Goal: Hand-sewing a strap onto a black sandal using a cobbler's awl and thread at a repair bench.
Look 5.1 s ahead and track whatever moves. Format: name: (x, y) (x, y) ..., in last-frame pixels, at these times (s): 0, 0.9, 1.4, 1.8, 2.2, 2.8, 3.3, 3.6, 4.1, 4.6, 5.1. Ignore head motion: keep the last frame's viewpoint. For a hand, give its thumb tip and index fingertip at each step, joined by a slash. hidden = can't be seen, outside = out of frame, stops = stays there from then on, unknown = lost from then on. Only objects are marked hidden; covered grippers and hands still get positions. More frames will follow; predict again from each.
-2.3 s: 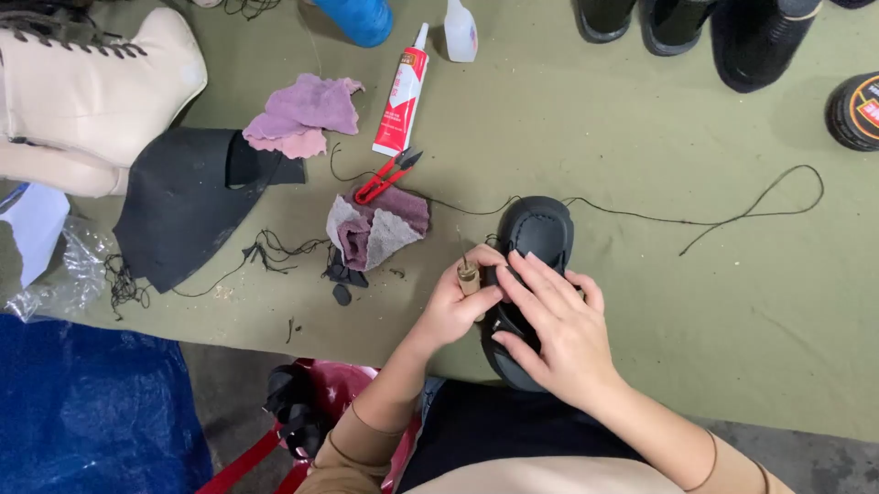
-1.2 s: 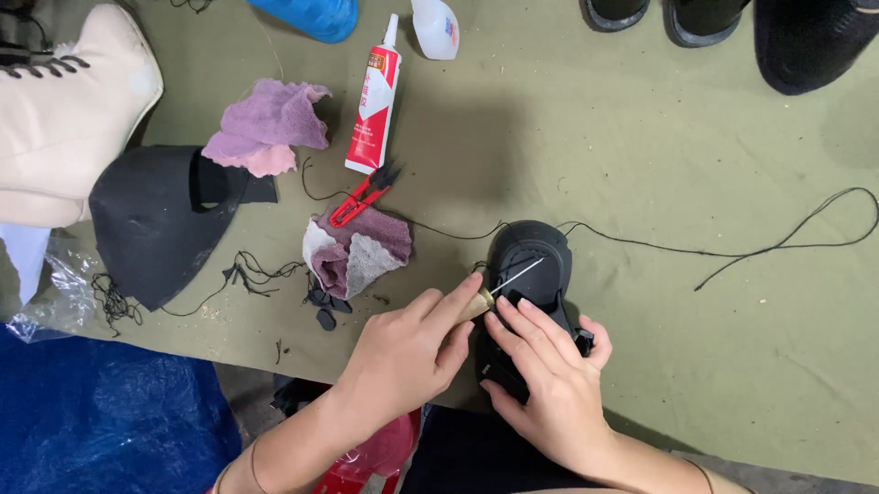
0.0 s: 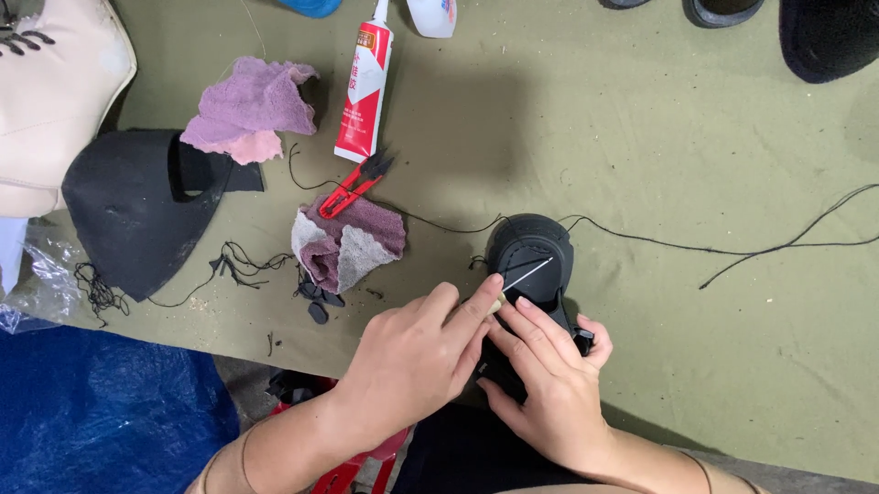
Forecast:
black sandal: (529, 299) (531, 286) (534, 284) (534, 283) (536, 283) (535, 282) (534, 284) (535, 282) (534, 285) (535, 290) (504, 327)
wooden-handled awl: (493, 302) (503, 294) (508, 288) (508, 282) (511, 280) (514, 275) (515, 274) (515, 275) (524, 272) (540, 262) (457, 305)
left hand: (479, 328)/(497, 279) (490, 323)/(502, 264) (492, 318)/(509, 261) (498, 305)/(511, 257) (500, 302)/(513, 254) (499, 298)/(518, 250) (498, 296)/(520, 251) (497, 296)/(519, 251) (506, 297)/(526, 246) (527, 281)/(539, 238) (446, 318)/(464, 289)
right hand: (490, 372)/(489, 327) (488, 357)/(486, 331) (498, 356)/(485, 330) (496, 349)/(483, 328) (503, 344)/(485, 327) (504, 347)/(487, 325) (510, 342)/(485, 324) (513, 336)/(485, 321) (510, 343)/(490, 329) (508, 347)/(493, 331) (491, 463)/(462, 458)

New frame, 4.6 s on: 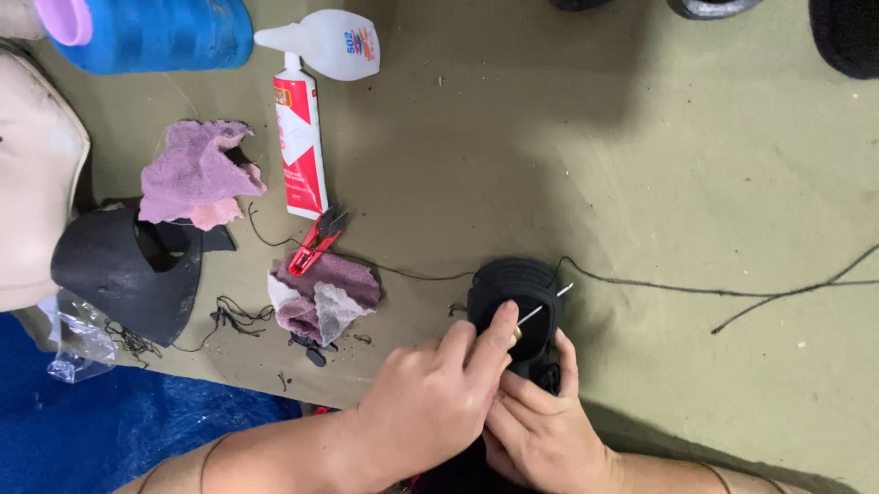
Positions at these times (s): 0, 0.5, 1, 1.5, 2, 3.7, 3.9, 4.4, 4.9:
black sandal: (522, 343) (475, 419) (450, 485) (459, 476) outside (499, 474) (505, 466) (503, 473) (499, 457)
wooden-handled awl: (514, 333) (427, 387) (412, 432) (410, 441) (438, 468) (458, 432) (467, 425) (468, 433) (461, 418)
long black sewing thread: (670, 288) (670, 288) (670, 288) (670, 288) (670, 307) (853, 268) (691, 378) (597, 374) (598, 352)
left hand: (500, 356)/(510, 306) (416, 402)/(433, 367) (408, 440)/(420, 418) (401, 457)/(416, 421) (423, 467)/(438, 455) (434, 426)/(453, 424) (439, 421)/(462, 415) (456, 434)/(469, 421) (451, 424)/(457, 406)
right hand: (493, 415)/(478, 394) outside outside outside (598, 423)/(572, 403) outside outside (561, 465)/(577, 459) (573, 436)/(573, 432)

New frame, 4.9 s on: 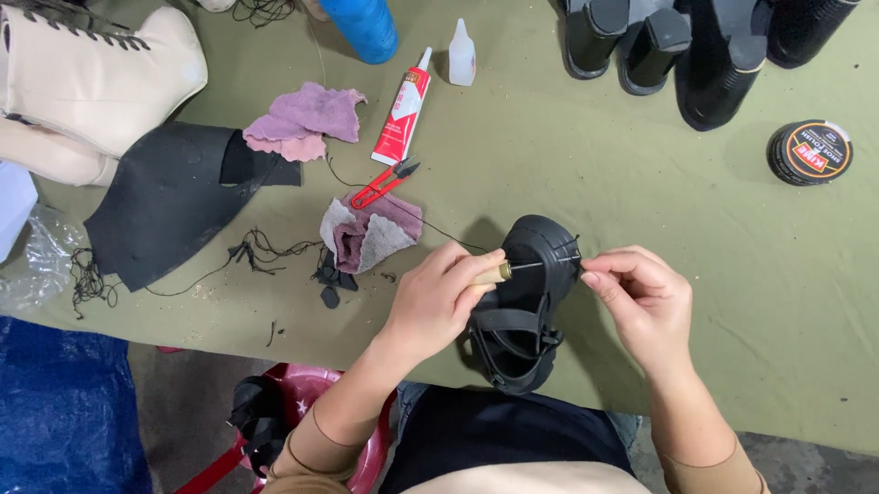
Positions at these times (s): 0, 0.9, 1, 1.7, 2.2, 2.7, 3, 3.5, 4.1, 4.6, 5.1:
black sandal: (523, 305) (528, 300) (528, 303) (524, 305) (515, 306) (511, 311) stops
wooden-handled awl: (499, 272) (510, 273) (509, 282) (502, 309) (493, 307) (486, 318) (485, 320) (482, 323) stops
long black sewing thread: (582, 263) (570, 250) (572, 253) (559, 258) (547, 257) (542, 258) stops
left hand: (486, 285)/(500, 255) (497, 298)/(499, 253) (506, 308)/(492, 281) (491, 309)/(497, 339) (493, 330)/(474, 321) (489, 311)/(479, 350) (490, 341)/(466, 340) (488, 345)/(462, 343) (477, 348)/(464, 361) (464, 331)/(474, 370) (480, 346)/(470, 363)
right hand: (582, 271)/(584, 264) (544, 269)/(576, 267) (545, 278)/(578, 270) (539, 288)/(565, 275) (527, 282)/(553, 273) (521, 285)/(548, 278) stops

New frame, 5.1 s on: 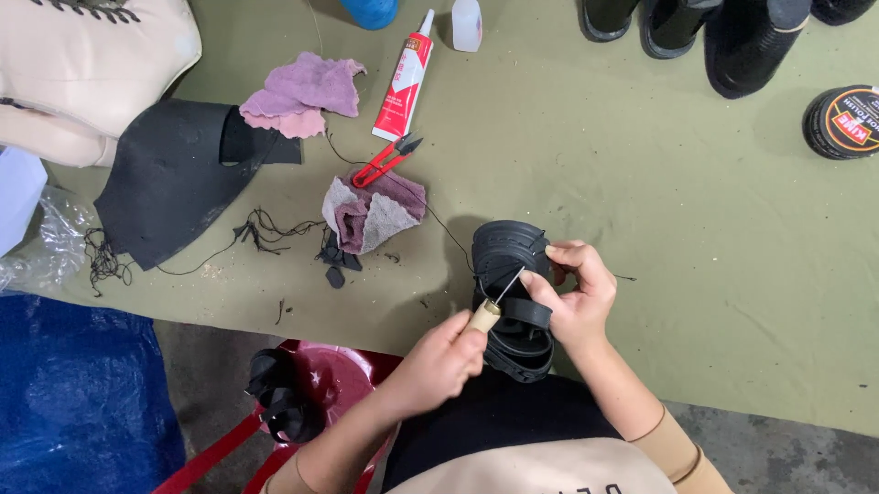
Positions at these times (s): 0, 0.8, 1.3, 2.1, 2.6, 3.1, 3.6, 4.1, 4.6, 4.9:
black sandal: (512, 301) (515, 299) (519, 299) (535, 293) (535, 294) (532, 293) (538, 292) stops
wooden-handled awl: (485, 316) (487, 318) (489, 320) (470, 309) (459, 303) (460, 291) (458, 286) (464, 296) (464, 283) (466, 278)
long black sewing thread: (547, 244) (551, 244) (557, 244) (530, 253) (534, 256) (532, 256) (531, 250) (538, 260) (534, 250) (540, 250)
left hand: (484, 333)/(473, 350) (489, 311)/(480, 353) (487, 325)/(484, 351) (470, 329)/(448, 337) (460, 320)/(442, 327) (462, 302)/(449, 300) (457, 299)/(450, 293) (461, 307)/(454, 307) (460, 295)/(451, 302) (465, 291)/(456, 290)
right hand: (526, 272)/(552, 262) (530, 270)/(554, 257) (534, 269)/(561, 257) (557, 266)/(591, 254) (556, 267)/(591, 255) (547, 266)/(590, 244) (550, 255)/(577, 215) (556, 246)/(581, 216) stops

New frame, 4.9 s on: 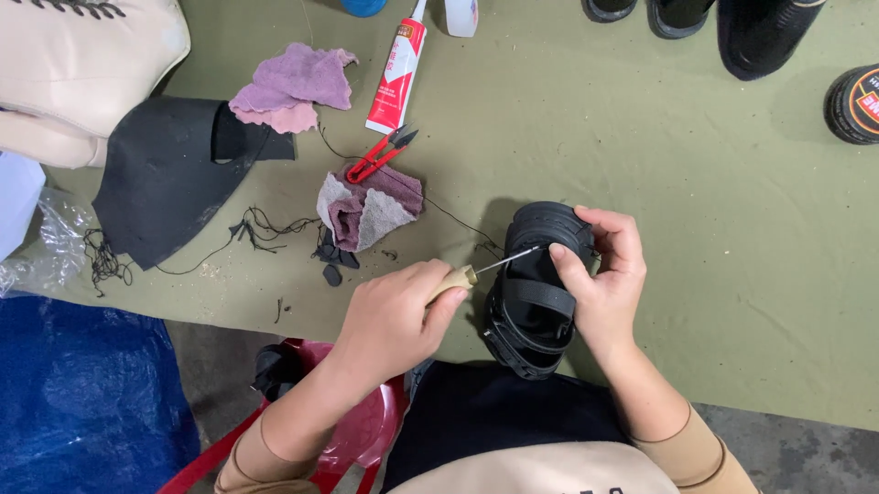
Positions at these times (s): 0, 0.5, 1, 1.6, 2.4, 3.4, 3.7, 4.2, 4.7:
wooden-handled awl: (460, 279) (459, 268) (458, 257) (462, 249) (460, 249) (440, 270) (165, 275) (503, 215) (491, 230)
long black sewing thread: (537, 248) (534, 249) (530, 247) (527, 253) (526, 251) (472, 249) (426, 229) (426, 234) (585, 250)
left hand: (460, 292)/(451, 291) (455, 281)/(454, 266) (457, 269)/(452, 253) (462, 259)/(461, 240) (459, 261)/(460, 242) (429, 277)/(454, 273) (142, 307)/(198, 284) (545, 235)/(561, 193) (525, 256)/(542, 213)
right hand: (553, 244)/(580, 212) (552, 245)/(581, 211) (549, 248)/(579, 214) (543, 252)/(572, 216) (544, 252)/(574, 216) (547, 249)/(576, 213) (554, 247)/(576, 215) (536, 274)/(577, 212) (652, 290)/(635, 309)

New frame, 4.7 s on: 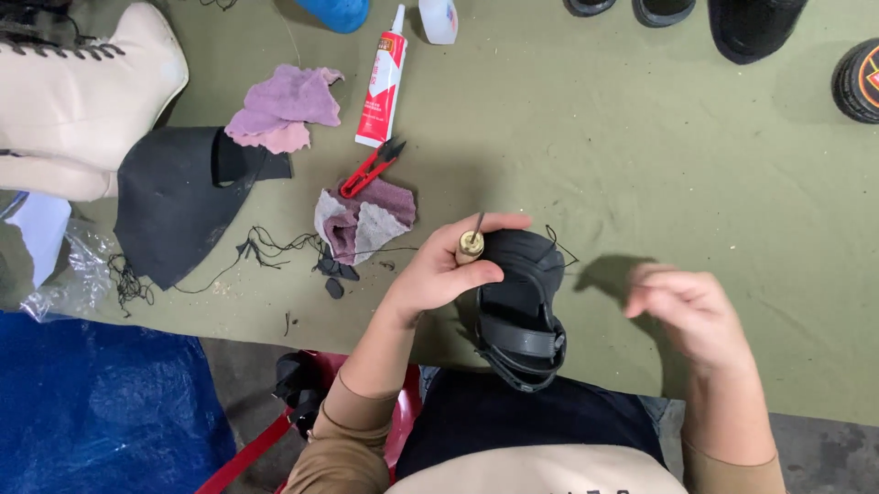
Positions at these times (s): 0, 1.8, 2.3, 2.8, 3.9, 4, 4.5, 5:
black sandal: (521, 309) (521, 321) (510, 320) (505, 328) (529, 301) (534, 296) (528, 300) (521, 311)
wooden-handled awl: (471, 244) (472, 261) (458, 257) (456, 264) (385, 272) (392, 274) (442, 289) (424, 291)
long black sewing thread: (570, 258) hidden hidden (683, 325) (455, 272) (456, 273) (470, 270) (453, 281)
left hand: (505, 269)/(522, 224) (507, 289)/(521, 241) (490, 284)/(507, 237) (488, 293)/(511, 243) (434, 278)/(443, 285) (435, 282)/(448, 291) (480, 297)/(484, 278) (458, 292)/(472, 294)

